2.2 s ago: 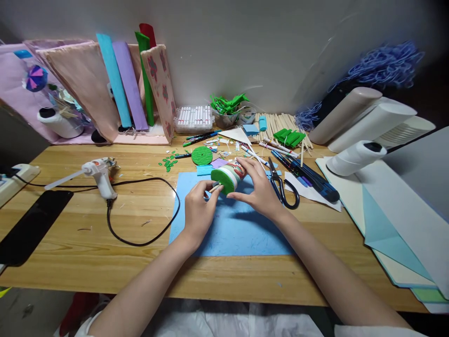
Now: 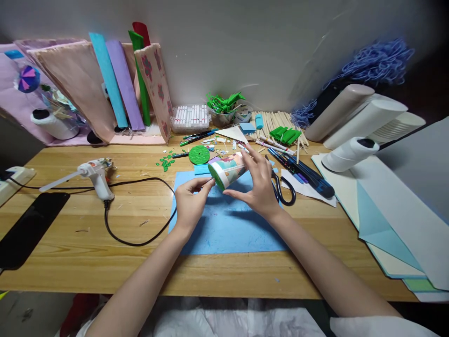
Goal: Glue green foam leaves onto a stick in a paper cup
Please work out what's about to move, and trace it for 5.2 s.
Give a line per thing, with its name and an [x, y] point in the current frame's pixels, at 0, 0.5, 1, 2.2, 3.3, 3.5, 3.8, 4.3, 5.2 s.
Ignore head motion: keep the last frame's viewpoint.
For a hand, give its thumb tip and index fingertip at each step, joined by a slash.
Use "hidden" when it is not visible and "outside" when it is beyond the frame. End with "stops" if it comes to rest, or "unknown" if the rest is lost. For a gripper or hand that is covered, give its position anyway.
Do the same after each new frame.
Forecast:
printed paper cup with green foam disc and wooden stick: [228, 170] [230, 169] [236, 179] [231, 178] [235, 175] [235, 175] [235, 175] [244, 171] [192, 165]
white hot glue gun with orange trigger: [98, 176] [98, 176] [98, 176] [98, 176] [86, 183] [87, 183] [118, 170] [319, 162] [259, 186]
left hand: [214, 180]/[214, 180] [219, 184]/[218, 186] [227, 189]/[225, 188] [224, 191]/[217, 174] [110, 200]/[106, 198] [108, 203]/[111, 202] [150, 212]/[145, 208] [241, 187]/[238, 158] [199, 186]/[182, 162]
right hand: [225, 189]/[239, 152] [247, 161]/[240, 164] [247, 161]/[236, 164] [242, 160]/[232, 169] [126, 207]/[126, 199] [85, 199]/[87, 202] [123, 190]/[120, 196] [295, 167]/[273, 182] [259, 207]/[251, 234]

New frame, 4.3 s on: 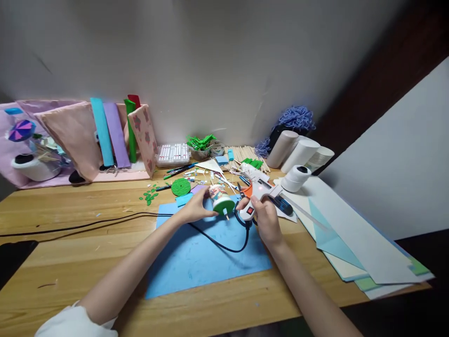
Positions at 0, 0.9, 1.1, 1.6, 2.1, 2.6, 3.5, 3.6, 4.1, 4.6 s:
printed paper cup with green foam disc and wooden stick: [220, 199] [175, 198] [180, 207] [181, 205] [168, 201] stops
white hot glue gun with orange trigger: [257, 191] [223, 214] [224, 213] [226, 219] [220, 221] [218, 222] stops
left hand: [219, 214]/[215, 188] [180, 217]/[166, 195] [172, 213]/[177, 202] [180, 226]/[173, 197] [180, 223]/[158, 196] stops
right hand: [251, 194]/[239, 207] [228, 230]/[225, 256] [229, 228]/[227, 256] [232, 240]/[222, 256] [223, 235]/[218, 254] [219, 234]/[218, 250] [219, 234]/[220, 250] stops

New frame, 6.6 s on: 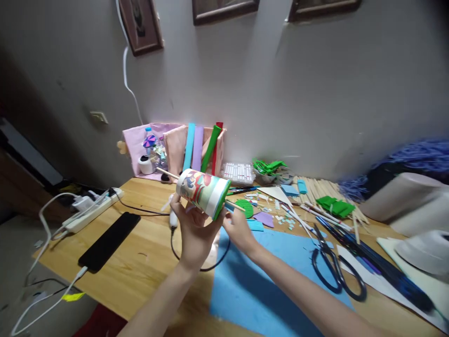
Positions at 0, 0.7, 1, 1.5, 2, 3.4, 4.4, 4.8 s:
printed paper cup with green foam disc and wooden stick: [203, 192] [264, 225] [264, 229] [270, 233] [271, 237] [276, 241] stops
left hand: [226, 212]/[189, 192] [283, 246]/[250, 221] [284, 251]/[249, 224] [290, 262]/[257, 226] [264, 231]/[267, 222] [280, 267]/[270, 225] [278, 264]/[266, 225] [278, 261]/[268, 224]
right hand: [229, 211]/[226, 210] [287, 245]/[285, 237] [282, 248]/[287, 243] [292, 248]/[296, 247] [293, 257]/[298, 253] [302, 247]/[303, 246] [303, 247]/[306, 247] [303, 245]/[302, 244]

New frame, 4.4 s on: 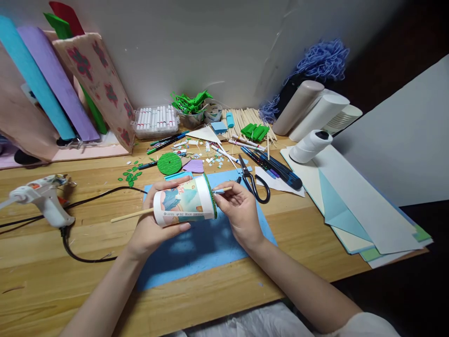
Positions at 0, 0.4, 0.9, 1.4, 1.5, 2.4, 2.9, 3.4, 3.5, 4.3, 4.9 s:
left hand: [189, 225]/[172, 185] [189, 221]/[174, 184] [186, 221]/[170, 182] [190, 224]/[175, 189] [191, 224]/[175, 190] [191, 219]/[176, 189] [190, 221]/[173, 186] [191, 222]/[174, 188] [192, 223]/[176, 189] [192, 221]/[175, 189] [188, 221]/[176, 196]
right hand: [212, 195]/[216, 192] [211, 193]/[213, 190] [213, 193]/[213, 189] [213, 190]/[213, 191] [214, 190]/[213, 192] [215, 187]/[211, 187] [210, 194]/[212, 192] [212, 192]/[213, 194] [213, 192]/[214, 194] [217, 187]/[213, 193] [214, 189]/[212, 197]

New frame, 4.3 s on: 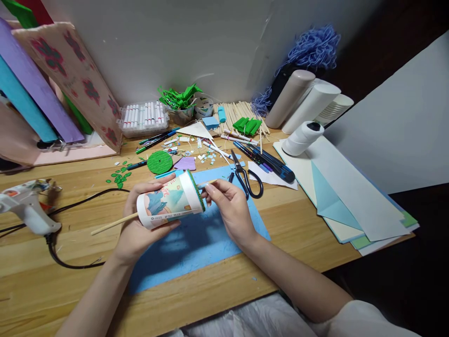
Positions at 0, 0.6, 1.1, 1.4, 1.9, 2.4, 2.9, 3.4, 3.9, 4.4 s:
printed paper cup with green foam disc and wooden stick: [171, 201] [170, 201] [174, 204] [174, 203] [176, 206] [164, 197] [169, 187] [175, 196] [155, 182] [141, 183]
left hand: [180, 221]/[160, 190] [176, 222]/[162, 197] [176, 222]/[165, 201] [176, 223]/[167, 202] [177, 228]/[172, 202] [168, 220]/[157, 186] [172, 203]/[161, 175] [179, 216]/[172, 183] [157, 195]/[146, 172] [125, 175]/[142, 176]
right hand: [205, 186]/[201, 192] [202, 188]/[200, 196] [201, 189]/[204, 199] [203, 187]/[203, 197] [204, 198]/[204, 205] [214, 175]/[210, 181] [211, 173]/[208, 180] [198, 187]/[200, 188] [188, 132]/[193, 140] [168, 83]/[170, 78]

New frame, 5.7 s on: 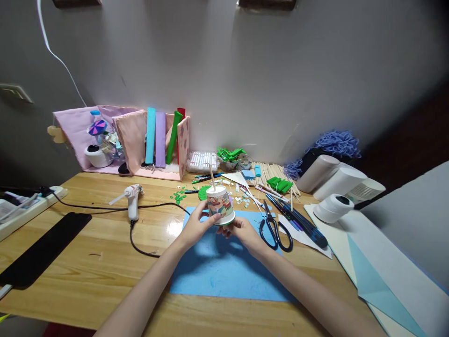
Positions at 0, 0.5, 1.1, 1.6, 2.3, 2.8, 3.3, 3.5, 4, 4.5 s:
printed paper cup with green foam disc and wooden stick: [220, 205] [220, 201] [218, 197] [219, 197] [220, 193] stops
white hot glue gun with orange trigger: [133, 198] [133, 198] [133, 198] [133, 198] [235, 210] [322, 222] [319, 223] [317, 221] [307, 220] [237, 213]
left hand: [221, 213]/[217, 201] [209, 207]/[208, 207] [199, 204]/[195, 197] [135, 216]/[127, 214] [237, 236]/[227, 240] [265, 201]/[265, 203] [286, 201]/[282, 194] [283, 202]/[281, 199] [265, 209]/[256, 205] [218, 212]/[208, 209]
right hand: [222, 222]/[218, 228] [223, 219]/[219, 225] [224, 208]/[222, 214] [229, 206]/[230, 214] [245, 237]/[233, 223] [312, 220]/[302, 217] [308, 220]/[295, 219] [308, 220]/[294, 220] [297, 225]/[286, 228] [216, 216]/[221, 219]

